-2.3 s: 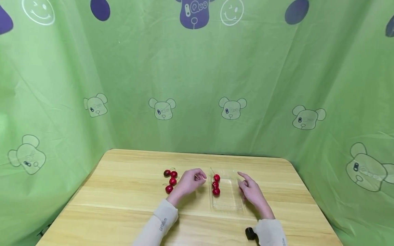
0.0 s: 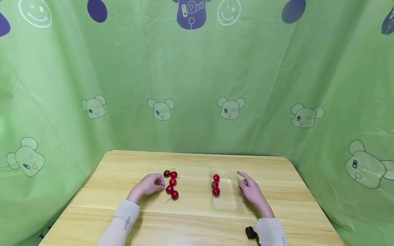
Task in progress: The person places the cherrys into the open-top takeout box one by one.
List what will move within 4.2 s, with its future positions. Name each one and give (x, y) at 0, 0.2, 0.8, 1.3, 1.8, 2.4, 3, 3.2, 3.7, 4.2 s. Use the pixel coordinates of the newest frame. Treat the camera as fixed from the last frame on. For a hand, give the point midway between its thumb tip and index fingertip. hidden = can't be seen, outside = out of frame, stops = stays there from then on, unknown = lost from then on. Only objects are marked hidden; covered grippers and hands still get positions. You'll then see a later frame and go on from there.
red cherry: (169, 189) (170, 190) (170, 186) (170, 183) (173, 180) (177, 179) (187, 185) (190, 185) (196, 186) (205, 189)
left hand: (173, 186) (174, 186) (173, 184) (173, 181) (176, 179) (180, 179) (189, 183) (192, 183) (198, 184) (207, 186)

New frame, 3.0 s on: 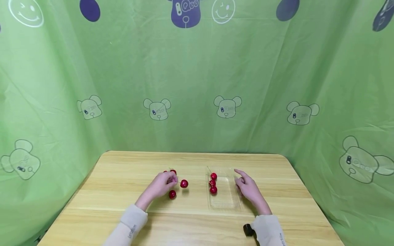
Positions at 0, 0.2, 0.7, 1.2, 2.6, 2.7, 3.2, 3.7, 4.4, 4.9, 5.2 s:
red cherry: (184, 184) (187, 184) (193, 185) (203, 188) (212, 195) (212, 195) stops
left hand: (187, 182) (190, 182) (196, 183) (205, 185) (217, 189) (217, 189) (218, 189) (218, 189) (219, 190) (213, 187) (205, 185)

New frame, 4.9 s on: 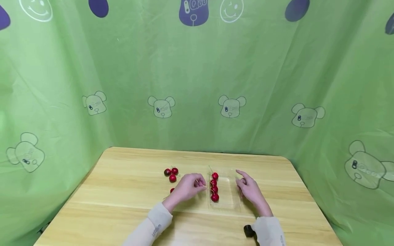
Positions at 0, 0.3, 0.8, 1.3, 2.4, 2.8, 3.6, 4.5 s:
left hand: (215, 186) (207, 185) (184, 190) (177, 194) (177, 197) (178, 197) (176, 195) (176, 193)

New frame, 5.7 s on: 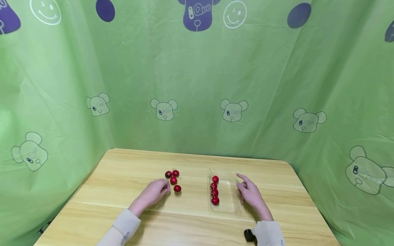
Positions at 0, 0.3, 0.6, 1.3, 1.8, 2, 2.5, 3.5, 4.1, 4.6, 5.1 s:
red cherry: (177, 189) (180, 185) (183, 181) (195, 176) (205, 174) (207, 175) (212, 173) (219, 175) (219, 177) stops
left hand: (180, 189) (183, 185) (186, 181) (197, 175) (207, 174) (209, 175) (214, 173) (221, 173) (223, 174) stops

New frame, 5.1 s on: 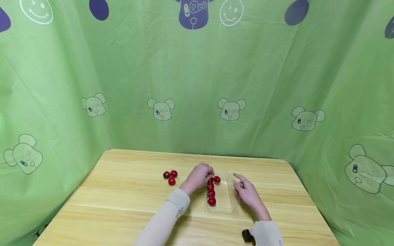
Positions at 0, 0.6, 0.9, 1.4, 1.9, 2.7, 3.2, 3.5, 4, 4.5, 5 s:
left hand: (223, 175) (222, 175) (222, 176) (222, 175) (214, 169) (190, 171) (190, 176) (190, 178) (191, 177) (191, 174) (191, 172)

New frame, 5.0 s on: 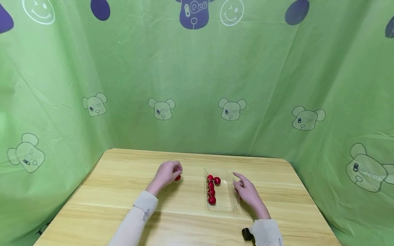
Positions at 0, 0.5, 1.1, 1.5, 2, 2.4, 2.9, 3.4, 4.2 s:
red cherry: (177, 177) (182, 176) (190, 175) (198, 176) (205, 177) (211, 179) (216, 182) (217, 184) (217, 187)
left hand: (192, 171) (195, 170) (198, 170) (203, 172) (210, 174) (216, 176) (221, 179) (223, 180) (223, 182)

